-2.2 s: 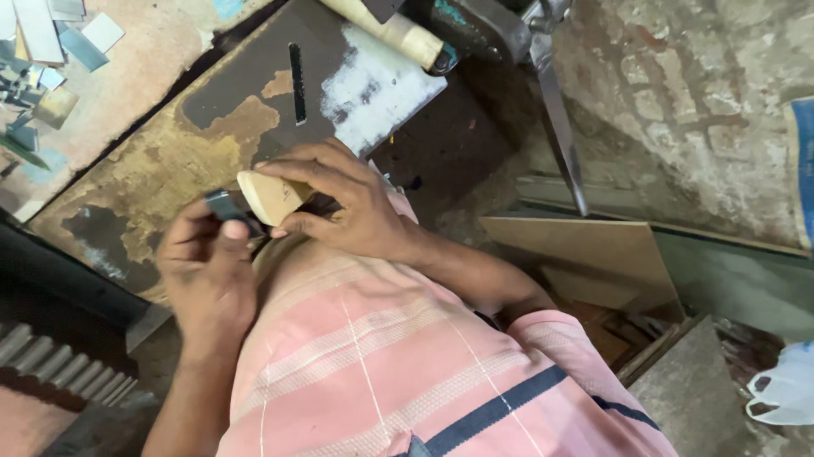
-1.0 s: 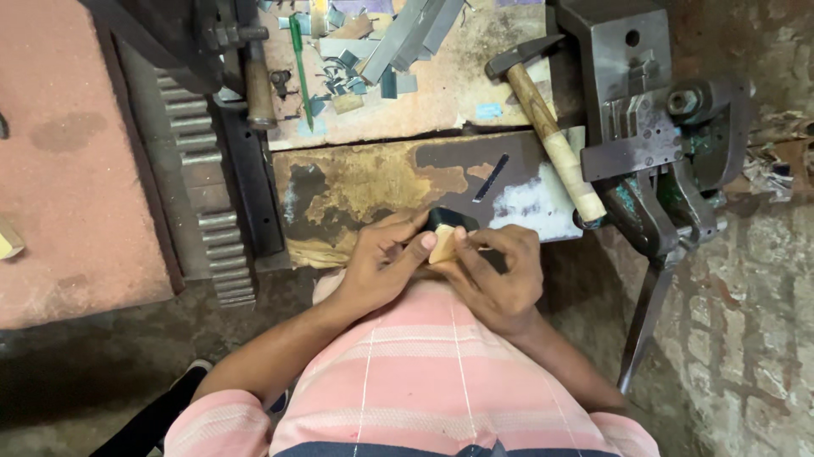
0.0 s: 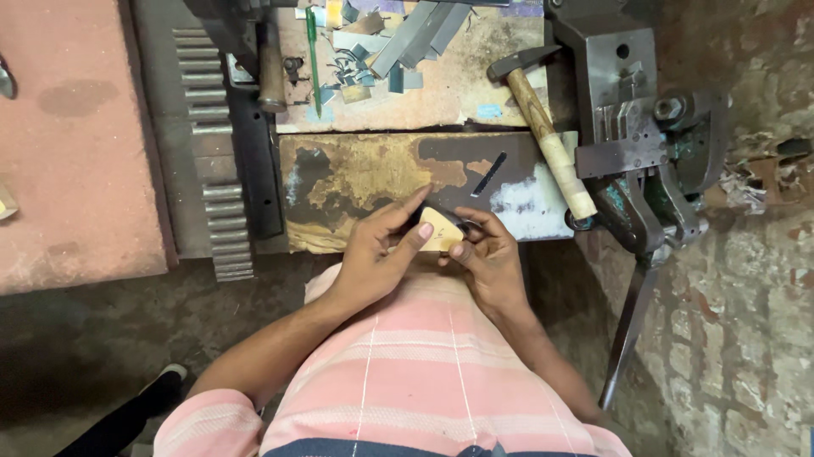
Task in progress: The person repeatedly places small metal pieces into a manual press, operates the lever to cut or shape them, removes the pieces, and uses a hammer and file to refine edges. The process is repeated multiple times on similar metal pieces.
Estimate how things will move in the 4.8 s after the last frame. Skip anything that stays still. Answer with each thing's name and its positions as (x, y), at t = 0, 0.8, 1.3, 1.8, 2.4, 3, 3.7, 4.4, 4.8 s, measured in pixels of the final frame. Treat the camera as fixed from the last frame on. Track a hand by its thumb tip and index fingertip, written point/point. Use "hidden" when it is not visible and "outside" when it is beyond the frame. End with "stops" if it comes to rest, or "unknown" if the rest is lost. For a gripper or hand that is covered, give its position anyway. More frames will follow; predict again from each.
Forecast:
yellow-faced wooden template block: (439, 231) (445, 284) (405, 185) hidden hidden (419, 189) stops
bent dark steel strip: (443, 215) (437, 240) (392, 120) (623, 71) (597, 72) (618, 80) (624, 91) (636, 67) (380, 198)
long steel press lever: (627, 333) (627, 333) (627, 333) (602, 329) (577, 362) (581, 382) (594, 389) (580, 351) hidden
left hand: (427, 229)/(428, 188) (420, 253)/(422, 240) (401, 144)/(395, 135) (588, 111)/(615, 97) (577, 105)/(605, 93) (606, 82)/(610, 78) (582, 115)/(628, 83) (603, 104)/(638, 54) (385, 194)/(380, 176)
right hand: (452, 242)/(455, 209) (468, 245)/(454, 251) (428, 189)/(434, 165) (584, 332)/(612, 340) (580, 401)/(598, 420) (577, 405)/(593, 425) (603, 434)/outside (567, 379)/(582, 388) (479, 230)/(490, 196)

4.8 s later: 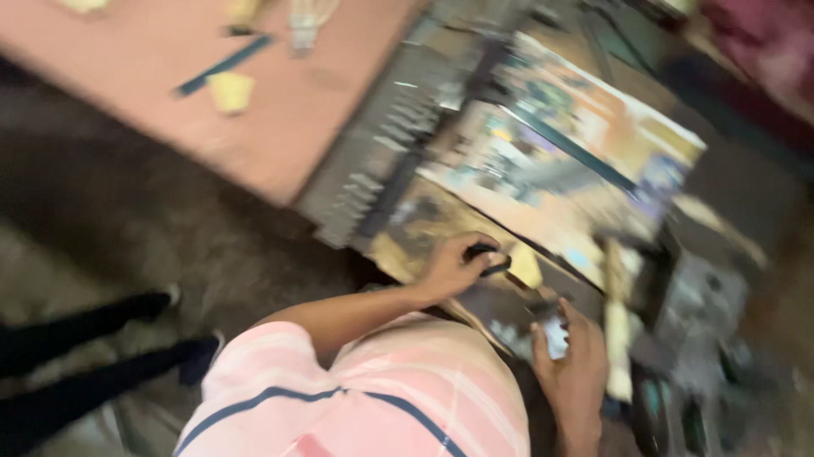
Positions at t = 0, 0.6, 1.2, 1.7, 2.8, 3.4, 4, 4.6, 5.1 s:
yellow-faced wooden template block: (524, 264) (523, 258) (513, 289) (519, 265) (517, 298) (514, 292) (520, 273) (504, 253) (497, 253)
bent dark steel strip: (487, 259) (480, 253) (506, 267) (516, 245) (536, 284) (528, 277) (518, 269) (510, 252) (503, 252)
wooden-handled hammer: (617, 311) (617, 311) (617, 311) (617, 311) (617, 311) (617, 311) (617, 311) (618, 256) (550, 283)
left hand: (495, 258)/(497, 244) (481, 263)/(490, 240) (501, 276)/(516, 253) (509, 281)/(521, 233) (519, 289)/(539, 275) (503, 278)/(522, 266) (513, 286)/(530, 245) (504, 268)/(523, 228) (501, 267)/(520, 234)
right hand: (544, 334)/(570, 313) (512, 267)/(538, 240) (499, 304)/(528, 275) (505, 276)/(540, 260) (523, 296)/(535, 294) (521, 286)/(533, 274) (534, 280)/(533, 264) (607, 241)/(625, 234) (530, 280)/(537, 283)

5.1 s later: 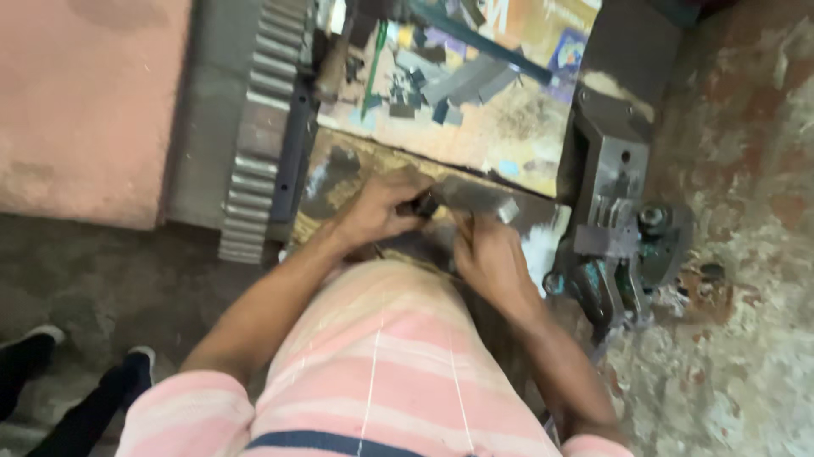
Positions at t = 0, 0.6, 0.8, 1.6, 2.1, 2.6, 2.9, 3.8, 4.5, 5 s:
yellow-faced wooden template block: (421, 207) (425, 205) (425, 212) (457, 247) (462, 249) (452, 232) (443, 226) (435, 229) (449, 239) (440, 276)
bent dark steel strip: (426, 203) (431, 201) (429, 210) (466, 237) (470, 236) (449, 239) (436, 233) (438, 237) (443, 244) (443, 287)
wooden-handled hammer: (481, 222) (490, 237) (502, 270) (544, 275) stops
left hand: (428, 220)/(440, 178) (429, 223)/(436, 184) (422, 229)/(432, 189) (445, 256)/(460, 226) (456, 273)/(474, 223) (442, 249)/(453, 214) (438, 244)/(445, 205) (426, 249)/(441, 215) (443, 252)/(452, 204) (425, 298)/(444, 247)
right hand: (461, 226)/(469, 227) (467, 237)/(468, 228) (479, 241)/(488, 230) (457, 272)/(480, 233) (461, 268)/(483, 240) (449, 243)/(464, 221) (437, 219)/(459, 206) (447, 240)/(453, 219) (447, 253)/(468, 236) (438, 302)/(453, 271)

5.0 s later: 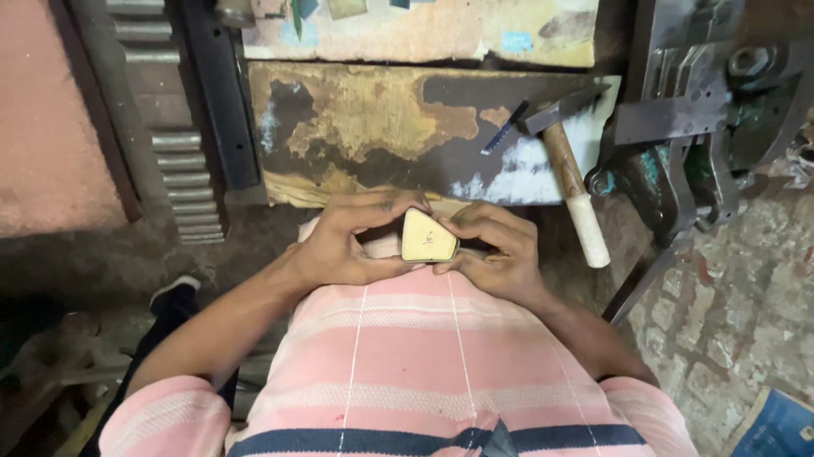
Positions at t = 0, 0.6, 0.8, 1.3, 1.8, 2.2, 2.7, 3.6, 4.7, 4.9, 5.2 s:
yellow-faced wooden template block: (427, 237) (434, 220) (427, 172) (416, 158) (410, 153) (408, 148) (433, 142) (437, 166) (423, 213) (410, 233) (407, 235)
bent dark steel strip: (432, 250) (437, 232) (436, 161) (425, 152) (419, 146) (418, 143) (448, 143) (440, 180) (434, 205) (411, 226) (405, 240)
wooden-handled hammer: (572, 182) (572, 182) (572, 182) (561, 204) (475, 193) (474, 176) (542, 145) stops
left hand: (411, 268)/(422, 204) (427, 255)/(436, 168) (447, 221)/(424, 143) (421, 178)/(413, 125) (428, 166)/(417, 123) (429, 169)/(417, 122) (450, 150)/(422, 116) (422, 180)/(441, 143) (407, 204)/(418, 187) (403, 225)/(409, 210) (397, 220)/(406, 211)
right hand: (434, 264)/(445, 225) (440, 245)/(466, 215) (444, 207)/(454, 188) (534, 173)/(560, 149) (459, 176)/(464, 162) (471, 176)/(473, 152) (483, 171)/(479, 131) (424, 188)/(454, 166) (438, 225)/(442, 181) (424, 225)/(423, 203) (420, 226)/(417, 211)

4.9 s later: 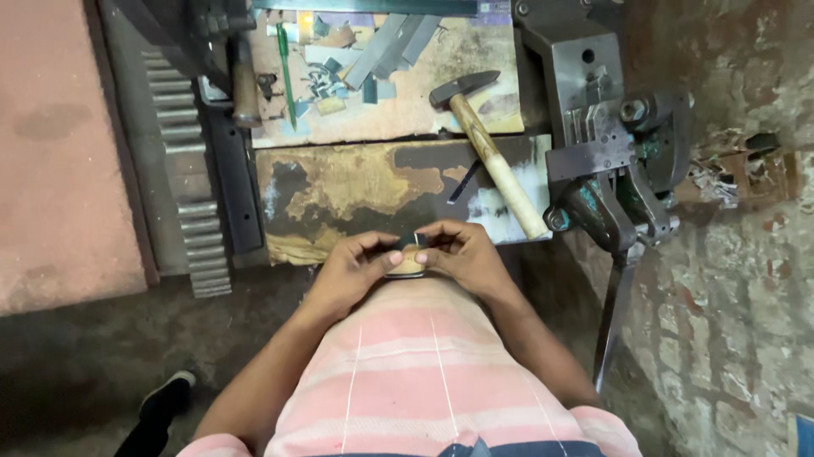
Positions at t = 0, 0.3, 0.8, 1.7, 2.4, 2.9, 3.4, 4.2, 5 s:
yellow-faced wooden template block: (407, 261) (403, 266) (400, 265) (407, 207) (492, 212) stops
bent dark steel strip: (408, 258) (405, 270) (404, 254) (372, 161) (588, 85) (577, 96) (571, 100) (560, 95) (556, 87)
long steel press lever: (613, 324) (613, 324) (613, 324) (613, 324) (566, 351) (559, 374) (557, 369) (566, 396) (544, 356)
left hand: (400, 256)/(405, 246) (395, 253)/(403, 247) (389, 264)/(389, 247) (377, 185)/(368, 156) (560, 111)/(572, 99) (539, 119)/(558, 93) (536, 123)/(553, 104) (534, 105)/(555, 94) (527, 123)/(551, 93)
right hand: (419, 255)/(416, 238) (416, 257)/(413, 246) (412, 275)/(415, 254) (409, 229)/(411, 201) (562, 398)/(580, 406) (564, 415)/(584, 426) (565, 412)/(581, 423) outside/(578, 456) (546, 401)/(564, 415)

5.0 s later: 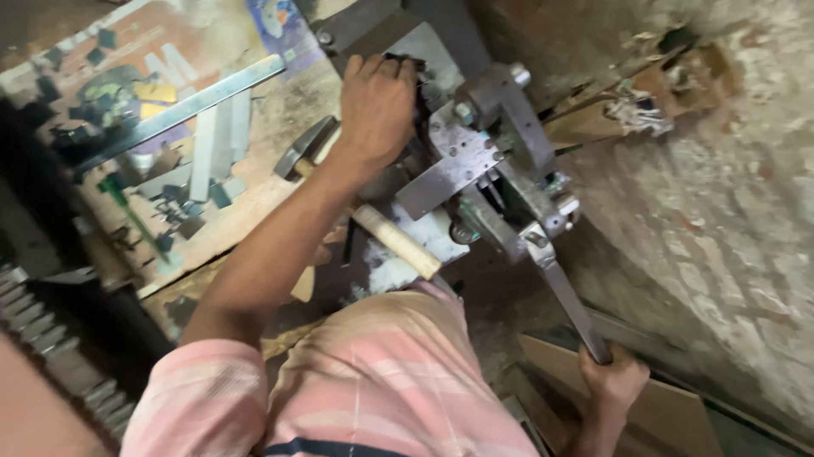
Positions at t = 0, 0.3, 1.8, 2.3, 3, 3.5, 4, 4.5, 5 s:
bent dark steel strip: (407, 63) (413, 66) (262, 260) (462, 322) (516, 260) (525, 257) (531, 257) (521, 283) (512, 306)
wooden-handled hammer: (364, 216) (364, 216) (352, 238) (506, 428) (605, 456) (559, 345) (557, 337) (589, 393) (597, 373)
long steel press lever: (574, 308) (574, 308) (539, 287) stops
left hand: (401, 114)/(406, 72) (405, 97)/(408, 76) (245, 276)/(256, 264) (451, 324)/(453, 314) (505, 268)/(496, 266) (518, 261)/(506, 258) (523, 262)/(513, 260) (523, 297)/(521, 296) (507, 326)/(512, 304)
right hand: (594, 353)/(619, 361) (595, 348)/(613, 357) (390, 266)/(406, 249) (463, 395)/(473, 384) (561, 430)/(561, 429) (546, 316)/(546, 311) (541, 309)/(546, 297) (563, 352)/(564, 351) (548, 336)/(562, 340)

